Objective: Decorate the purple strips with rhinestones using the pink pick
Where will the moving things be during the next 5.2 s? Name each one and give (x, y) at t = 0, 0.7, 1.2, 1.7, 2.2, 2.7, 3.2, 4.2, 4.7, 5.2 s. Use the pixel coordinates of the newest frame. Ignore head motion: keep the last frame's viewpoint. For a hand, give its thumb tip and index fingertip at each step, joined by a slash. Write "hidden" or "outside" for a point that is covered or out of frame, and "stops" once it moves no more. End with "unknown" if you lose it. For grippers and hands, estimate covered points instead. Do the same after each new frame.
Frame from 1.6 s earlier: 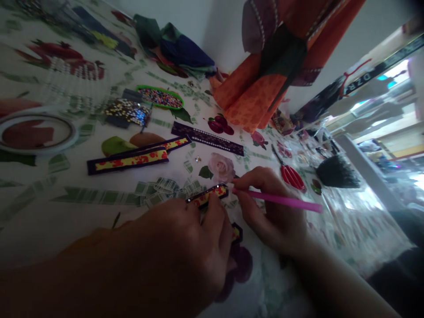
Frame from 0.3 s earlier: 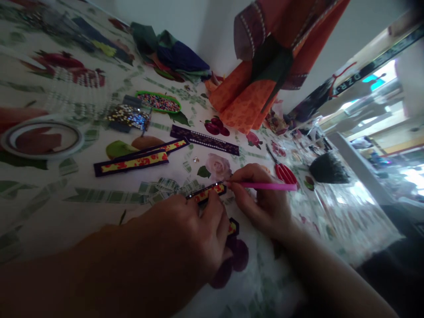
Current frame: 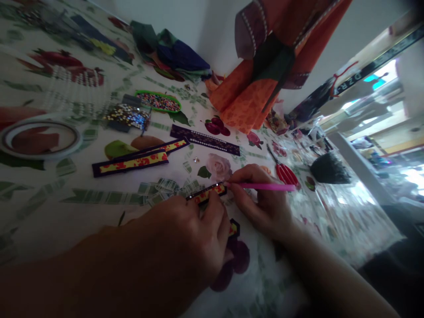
pink rhinestone pick: (260, 186) (258, 186) (257, 186) (288, 203) (286, 202) (265, 189) (247, 191) (268, 186) stops
purple strip with yellow floral band: (205, 194) (206, 195) (205, 194) (205, 196) (206, 196) (212, 195) (217, 194) (223, 210) (225, 206) (228, 207)
left hand: (219, 238)/(223, 212) (213, 236)/(222, 213) (215, 238)/(221, 213) (228, 239)/(224, 210) (231, 244)/(225, 216) (217, 212)/(220, 204) (216, 200)/(209, 190) (232, 208)/(219, 217) (233, 211)/(220, 222) (234, 212)/(224, 222)
right hand: (231, 189)/(230, 186) (231, 188)/(228, 185) (229, 187)/(228, 184) (245, 197)/(243, 198) (245, 198)/(244, 200) (241, 176)/(232, 173) (229, 193)/(225, 181) (236, 200)/(236, 181) (238, 209)/(238, 183) (237, 210)/(238, 183)

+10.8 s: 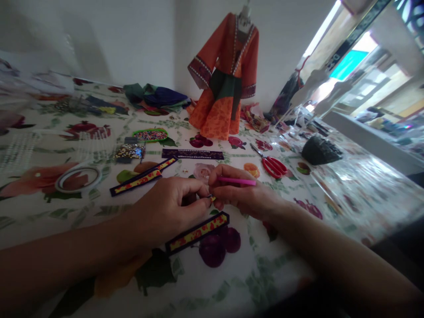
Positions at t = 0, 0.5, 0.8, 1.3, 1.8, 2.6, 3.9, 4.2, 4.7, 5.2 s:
right hand: (210, 194)/(211, 184) (210, 195)/(212, 184) (211, 196)/(213, 185) (212, 193)/(212, 182) (212, 203)/(211, 184) (212, 201)/(211, 183) (212, 200)/(211, 184) (212, 201)/(209, 184) (212, 197)/(210, 183) (213, 188)/(214, 179)

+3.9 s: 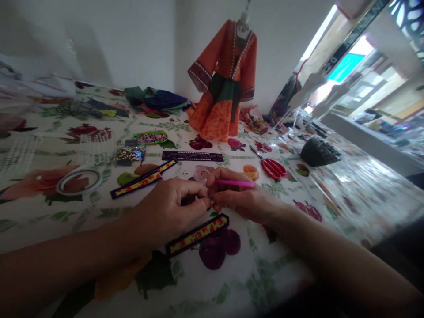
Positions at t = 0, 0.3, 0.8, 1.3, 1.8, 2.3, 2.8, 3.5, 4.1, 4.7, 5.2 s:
left hand: (211, 202)/(203, 216) (209, 203)/(202, 217) (211, 203)/(207, 212) (210, 203)/(208, 212) (212, 196)/(208, 209) (210, 199)/(207, 210) (210, 200)/(206, 210) (210, 201)/(206, 213) (213, 198)/(208, 210) (213, 199)/(207, 208) (211, 189)/(202, 208)
right hand: (212, 202)/(211, 186) (212, 203)/(209, 186) (212, 199)/(210, 185) (212, 190)/(214, 181) (214, 190)/(215, 180) (211, 197)/(211, 184) (210, 200)/(210, 184) (208, 199)/(210, 185) (213, 195)/(211, 183) stops

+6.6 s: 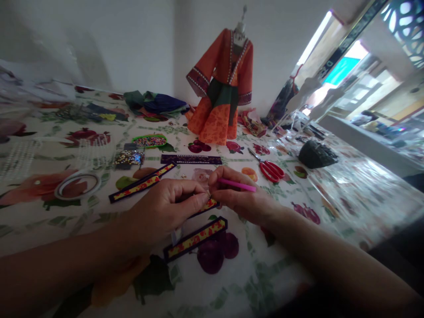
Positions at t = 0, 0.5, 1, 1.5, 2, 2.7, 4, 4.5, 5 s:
pink rhinestone pick: (236, 185) (236, 185) (236, 184) (237, 186) (238, 186) (238, 184) (241, 177) (246, 173) (251, 167)
purple strip with yellow floral band: (203, 207) (203, 207) (203, 205) (203, 206) (204, 204) (204, 203) (205, 195) (207, 186) (208, 177)
left hand: (210, 195)/(201, 214) (209, 192)/(204, 213) (210, 192)/(210, 209) (209, 195)/(205, 213) (206, 191)/(201, 211) (208, 193)/(210, 205) (209, 189)/(204, 208) (206, 183)/(201, 197) (201, 175)/(197, 190)
right hand: (210, 197)/(213, 185) (211, 197)/(213, 185) (210, 196)/(213, 184) (210, 199)/(213, 186) (211, 197)/(213, 184) (210, 194)/(214, 184) (218, 180)/(218, 176) (218, 175)/(224, 169) (226, 166)/(231, 162)

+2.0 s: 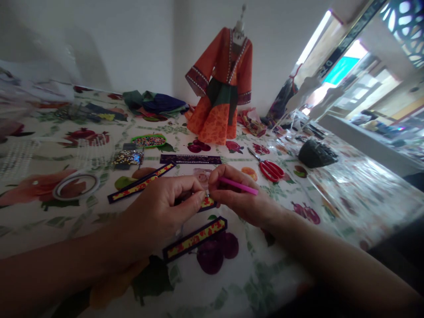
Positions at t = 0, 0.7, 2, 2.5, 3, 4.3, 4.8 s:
pink rhinestone pick: (238, 185) (238, 184) (241, 177) (246, 173) (250, 167) stops
purple strip with yellow floral band: (203, 204) (203, 203) (204, 195) (206, 186) (208, 177) stops
left hand: (206, 191)/(200, 211) (208, 193)/(210, 205) (209, 189)/(204, 208) (206, 183)/(201, 197) (200, 175)/(197, 189) (197, 168)/(193, 183) (195, 167)/(203, 182)
right hand: (210, 197)/(213, 184) (209, 194)/(213, 184) (217, 180)/(218, 176) (218, 175)/(224, 169) (226, 166)/(231, 161) (230, 164)/(233, 158) (230, 165)/(231, 156)

